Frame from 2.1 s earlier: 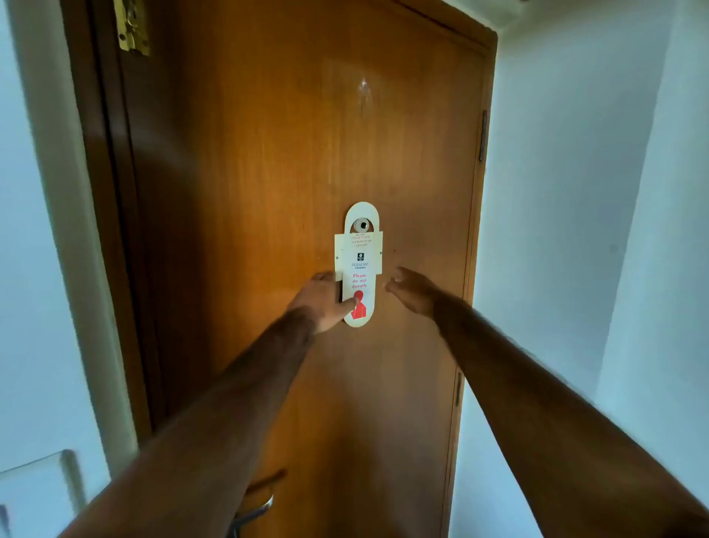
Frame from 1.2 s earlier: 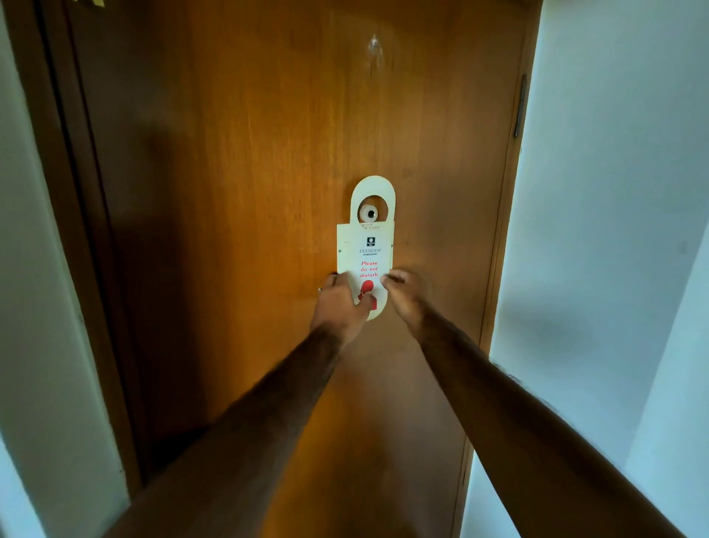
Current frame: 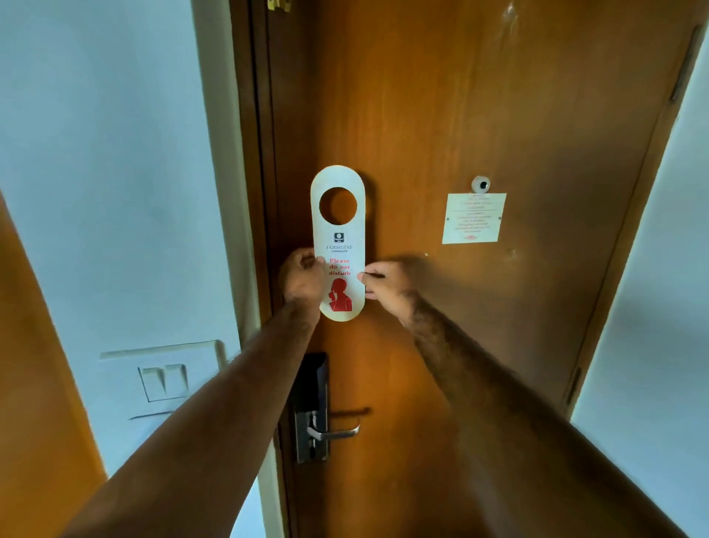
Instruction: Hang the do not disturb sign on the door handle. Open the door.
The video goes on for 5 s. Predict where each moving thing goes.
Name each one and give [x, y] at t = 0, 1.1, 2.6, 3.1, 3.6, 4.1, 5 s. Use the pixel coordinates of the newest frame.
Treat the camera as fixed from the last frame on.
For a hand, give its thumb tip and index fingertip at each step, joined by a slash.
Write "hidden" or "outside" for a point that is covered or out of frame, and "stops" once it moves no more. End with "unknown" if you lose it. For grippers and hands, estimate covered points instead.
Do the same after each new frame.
white do not disturb sign: [339, 244] [316, 288] [329, 351] [327, 426] [352, 517] outside hidden
brown wooden door: [454, 283] [413, 304] [445, 353] [457, 412] [493, 465] outside [676, 508]
left hand: [323, 259]/[315, 253] [296, 300]/[293, 297] [307, 360]/[307, 354] [310, 426]/[320, 415] [333, 498]/[353, 473] outside outside
right hand: [359, 277]/[360, 275] [309, 435]/[320, 440] outside/[352, 487] outside outside outside outside

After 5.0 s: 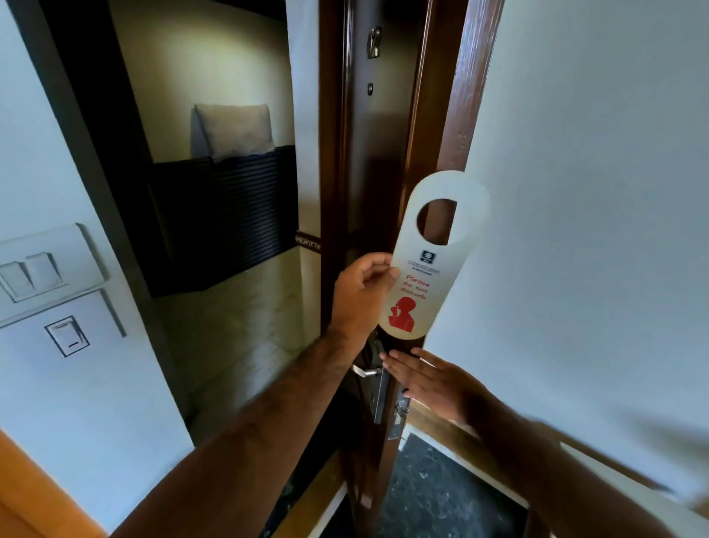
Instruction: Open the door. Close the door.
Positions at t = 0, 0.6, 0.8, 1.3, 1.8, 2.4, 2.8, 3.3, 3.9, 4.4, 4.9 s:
white do not disturb sign: [428, 258] [342, 320] [353, 326] [371, 361] [406, 385] [389, 391] [389, 391] hidden hidden hidden hidden
brown wooden door: [388, 238] [404, 256] [406, 253] [412, 248] [415, 252] [404, 251] [375, 247] [322, 263] [279, 236] [256, 208] [250, 201]
left hand: [393, 270]/[396, 261] [356, 338]/[343, 333] [346, 350]/[343, 345] [355, 371]/[354, 361] [395, 414]/[396, 372] [418, 239]/[404, 205] [450, 227]/[460, 178] [333, 227]/[352, 183] [248, 251]/[265, 206] [211, 211]/[200, 170] [192, 199]/[166, 164]
right hand: [407, 384]/[389, 356] [440, 379]/[420, 353] [442, 378]/[425, 354] [443, 375]/[427, 356] [444, 379]/[425, 360] [426, 380]/[409, 358] [385, 385]/[368, 361] [354, 427]/[332, 394] [280, 370]/[276, 344] [240, 355]/[238, 322] [210, 340]/[209, 316]

